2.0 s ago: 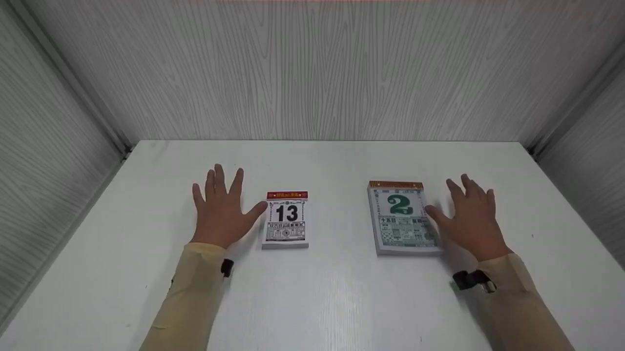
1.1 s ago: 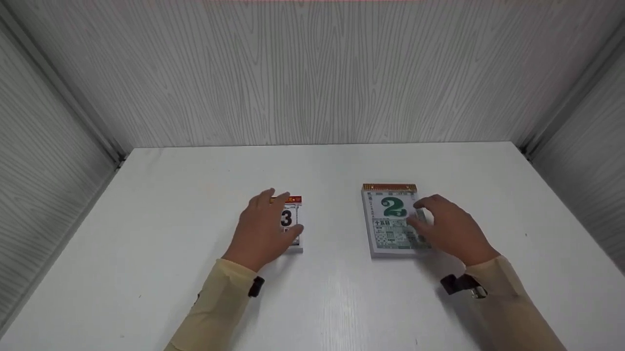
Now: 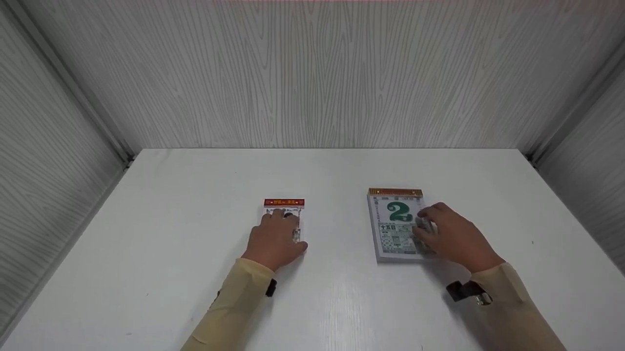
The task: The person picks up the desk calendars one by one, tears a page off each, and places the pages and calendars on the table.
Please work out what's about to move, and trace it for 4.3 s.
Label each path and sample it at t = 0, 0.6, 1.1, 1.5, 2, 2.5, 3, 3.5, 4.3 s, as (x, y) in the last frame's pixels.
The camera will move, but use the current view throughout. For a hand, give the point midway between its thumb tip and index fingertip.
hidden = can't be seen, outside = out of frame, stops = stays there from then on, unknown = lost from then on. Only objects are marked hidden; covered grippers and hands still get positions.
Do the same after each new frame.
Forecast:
small calendar with red binding: (283, 222) (264, 220) stops
large calendar with gold binding: (400, 225) (400, 225) (400, 225) (400, 225) (401, 224) (387, 228) (387, 228) (386, 227) (383, 224)
calendar page with green 2: (400, 225) (400, 225) (400, 225) (400, 225) (401, 225) (387, 228) (387, 228) (386, 228) (383, 225)
left hand: (297, 228) (279, 223) (278, 223) (276, 223) (278, 223) (300, 218) (350, 231) (362, 252) (358, 253)
right hand: (411, 221) (415, 216) (421, 202) (422, 218) (417, 225) (404, 226) (403, 225) (402, 226) (396, 216)

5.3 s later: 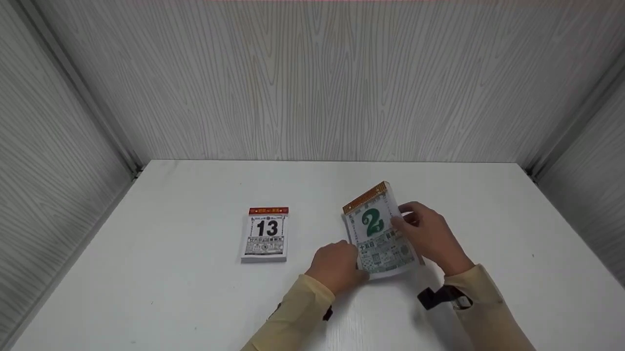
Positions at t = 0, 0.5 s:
left hand: (357, 266) (341, 232)

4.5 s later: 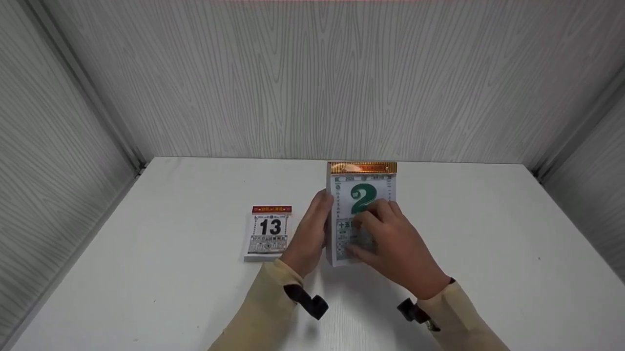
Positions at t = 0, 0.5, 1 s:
right hand: (349, 231) (341, 236) (338, 238)

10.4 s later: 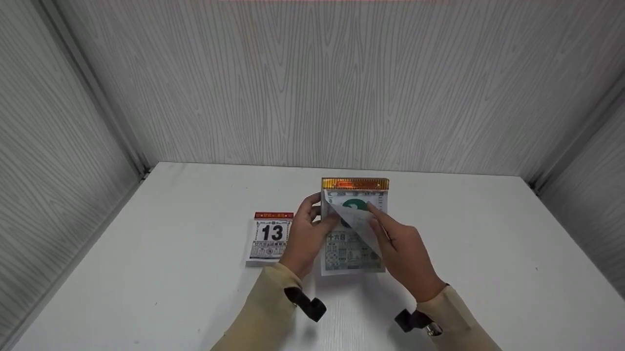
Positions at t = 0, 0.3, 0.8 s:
right hand: (363, 211) (367, 213) (377, 206)

